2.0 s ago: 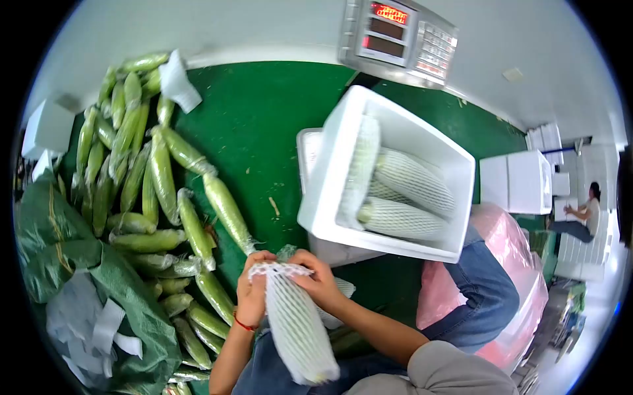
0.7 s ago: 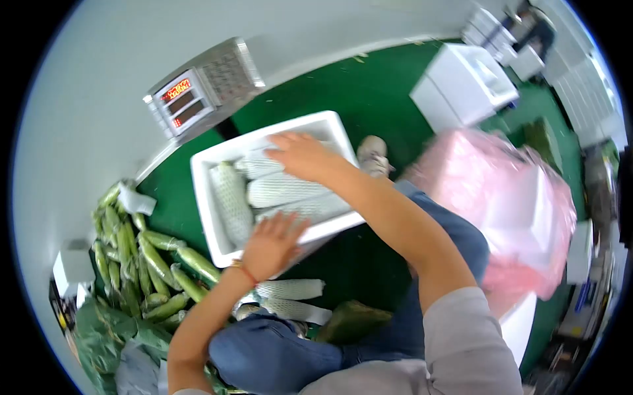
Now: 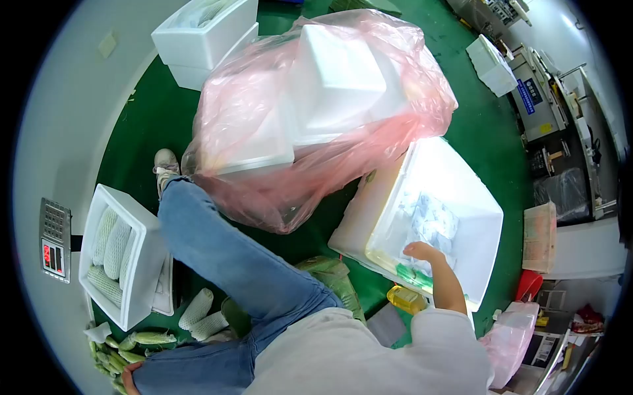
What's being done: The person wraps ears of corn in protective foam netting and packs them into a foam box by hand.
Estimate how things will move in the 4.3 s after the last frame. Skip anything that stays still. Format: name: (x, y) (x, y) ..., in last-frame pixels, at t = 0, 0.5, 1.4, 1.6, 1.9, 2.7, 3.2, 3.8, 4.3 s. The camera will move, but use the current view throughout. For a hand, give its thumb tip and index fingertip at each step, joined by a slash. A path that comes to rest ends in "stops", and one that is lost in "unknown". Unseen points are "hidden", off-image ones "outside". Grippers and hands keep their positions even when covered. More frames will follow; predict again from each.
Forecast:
white foam box of netted corn: (121, 255) (121, 255) (121, 255) (121, 255) (121, 255) (119, 248) (138, 27) outside outside
ice pack: (430, 229) (441, 205) (465, 129) (139, 183) (94, 298) outside stops
left hand: (129, 368)/(142, 367) (129, 378)/(143, 380) (123, 377)/(139, 375) (133, 384)/(138, 374) outside (117, 311)/(108, 294) (97, 72)/(102, 75) outside (157, 38)/(162, 41)
right hand: (403, 251)/(405, 248) (408, 241)/(421, 234) (421, 152)/(422, 127) (122, 218)/(124, 203) (115, 308)/(103, 303) (143, 225)/(143, 203) outside (206, 23)/(219, 10) (201, 27)/(228, 9)

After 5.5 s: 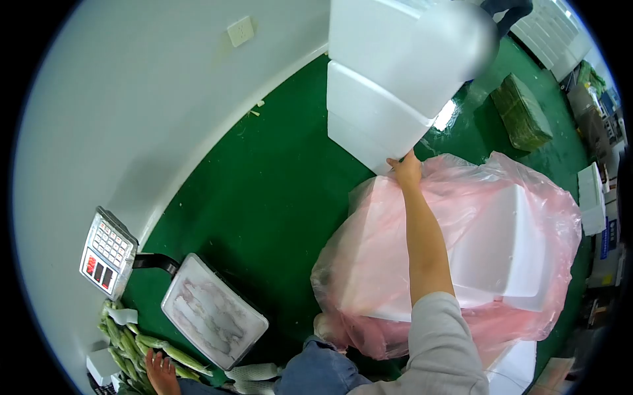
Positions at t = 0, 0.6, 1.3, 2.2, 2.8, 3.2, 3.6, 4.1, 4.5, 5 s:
white foam box: (500, 245) (500, 245) (501, 234) (220, 357) (198, 336) stops
left hand: (145, 356)/(152, 347) (309, 343)/(306, 330) outside outside outside outside outside outside outside outside
right hand: (387, 160)/(402, 148) (439, 268)/(448, 260) (533, 266)/(537, 255) (161, 392)/(162, 384) (161, 364)/(160, 358) outside/(303, 381) outside outside/(323, 384) outside outside

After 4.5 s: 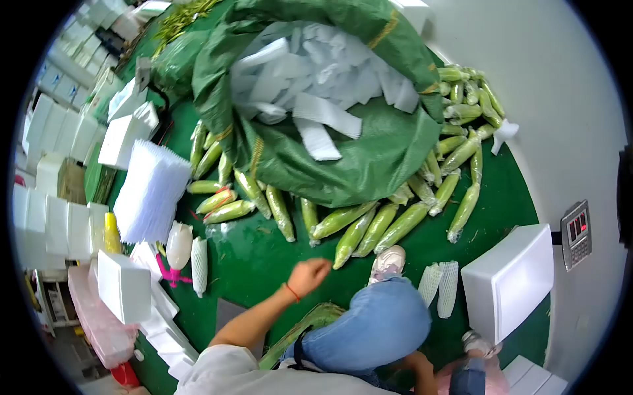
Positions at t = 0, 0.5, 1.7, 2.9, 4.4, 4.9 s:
white foam box: (508, 281) (508, 281) (508, 281) (508, 281) (519, 271) (521, 280)
white foam net sleeve: (328, 115) (417, 164) (419, 288) (438, 250) hidden (529, 266)
plastic-wrapped ear of corn: (401, 227) (401, 227) (401, 227) (440, 245) hidden (525, 268)
left hand: (328, 269)/(329, 264) (429, 151)/(423, 128) (416, 268)/(418, 266) (436, 233)/(433, 197) (490, 284)/(503, 283) (488, 279)/(503, 280)
right hand: (392, 367)/(397, 347) (462, 269)/(460, 259) (424, 264)/(417, 262) (451, 242)/(428, 238) (516, 255)/(514, 257) (525, 274)/(527, 264)

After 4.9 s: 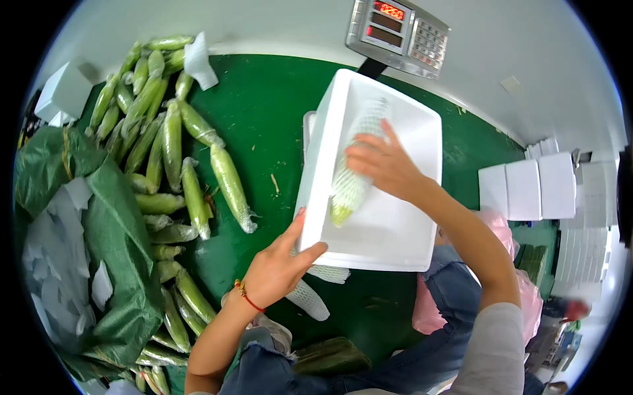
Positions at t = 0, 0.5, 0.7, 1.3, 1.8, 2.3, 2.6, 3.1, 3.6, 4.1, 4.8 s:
white foam box: (374, 173) (380, 173) (383, 176) (382, 176) (362, 180) (371, 220) stops
white foam net sleeve: (358, 158) (337, 182) (338, 181) (338, 183) hidden hidden hidden hidden hidden hidden hidden
plastic-wrapped ear of corn: (356, 166) (337, 189) (338, 188) (338, 188) hidden hidden hidden hidden hidden hidden hidden
green woven sack of foam nets: (84, 252) (84, 252) (84, 252) (84, 252) (84, 252) (69, 252) (39, 271) (68, 270) (45, 285) hidden (94, 341)
left hand: (303, 264)/(322, 247) (308, 271)/(325, 253) (306, 270)/(325, 252) (305, 271)/(326, 251) (307, 279)/(325, 247) (132, 323)/(118, 311) (103, 375)/(98, 372) outside unknown
right hand: (366, 170)/(350, 162) (339, 203)/(327, 202) (341, 199)/(328, 198) (347, 200)/(341, 165) (326, 201)/(330, 160) (327, 336)/(317, 330) (138, 386)/(140, 355) (145, 379)/(131, 359) unknown

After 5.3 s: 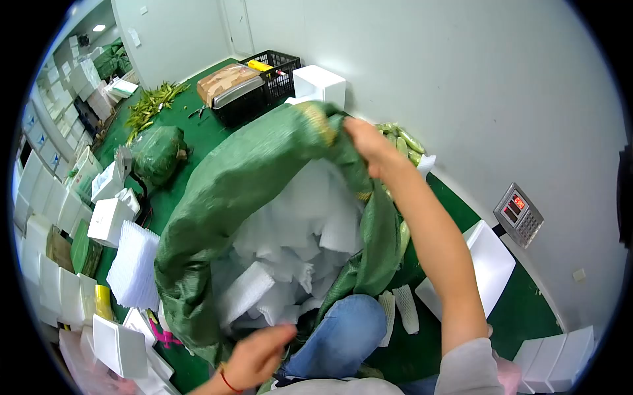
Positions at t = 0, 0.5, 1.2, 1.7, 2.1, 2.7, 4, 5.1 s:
green woven sack of foam nets: (282, 235) (279, 245) (277, 244) (291, 250) (284, 250) (259, 227) (242, 169) (242, 169)
bunch of white foam net sleeves: hidden hidden hidden hidden hidden hidden (262, 186) (293, 195)
left hand: (287, 359)/(290, 332) (323, 156)/(328, 145) (221, 186)/(219, 137) (237, 185)/(253, 182) (235, 346)/(189, 317) (125, 247)/(131, 231) (222, 201)/(217, 179) (264, 238)/(282, 223)
right hand: (342, 121)/(328, 127) (368, 235)/(407, 198) (396, 197)/(380, 194) (334, 219)/(345, 170) (328, 197)/(335, 195) (377, 158)/(372, 154) (385, 338)/(390, 330) (372, 324)/(375, 316)

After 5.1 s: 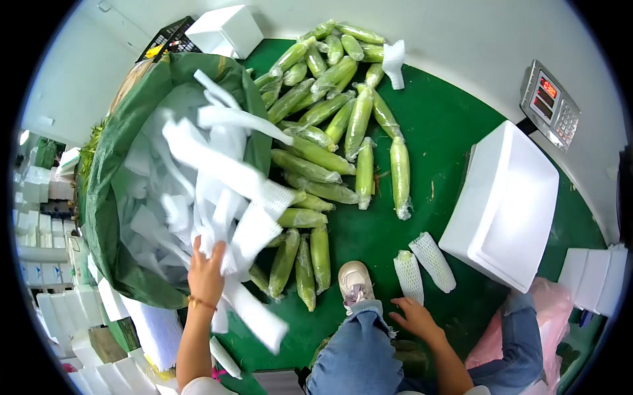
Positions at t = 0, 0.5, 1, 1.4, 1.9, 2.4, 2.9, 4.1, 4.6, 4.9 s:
white foam box: (502, 205) (502, 205) (502, 205) (502, 205) (502, 205) (502, 205) (502, 205) (502, 205) (503, 198) (496, 194)
bunch of white foam net sleeves: (220, 193) (196, 195) (214, 196) stops
white foam net sleeve: hidden (408, 222) (405, 221) (401, 259) (414, 319) (414, 306) (417, 231) (424, 273) (500, 216) (500, 206)
plastic-wrapped ear of corn: (401, 176) (401, 176) (401, 176) (392, 191) (403, 225) (403, 225) (402, 226) (426, 271) (498, 222) (499, 213)
left hand: (212, 270)/(219, 243) (180, 257)/(176, 228) (397, 208)/(393, 182) (393, 219)/(386, 186) (409, 275)/(401, 272) (403, 262)/(399, 258) (402, 217)/(401, 206) (433, 236)/(425, 197) (480, 265)/(495, 249) (358, 157)/(356, 130)
right hand: (392, 315)/(394, 301) (394, 311)/(396, 297) (405, 207)/(429, 185) (413, 233)/(412, 221) (408, 281)/(405, 274) (408, 259)/(399, 259) (420, 224)/(420, 216) (446, 264)/(414, 255) (494, 207)/(502, 203) (526, 212)/(529, 198)

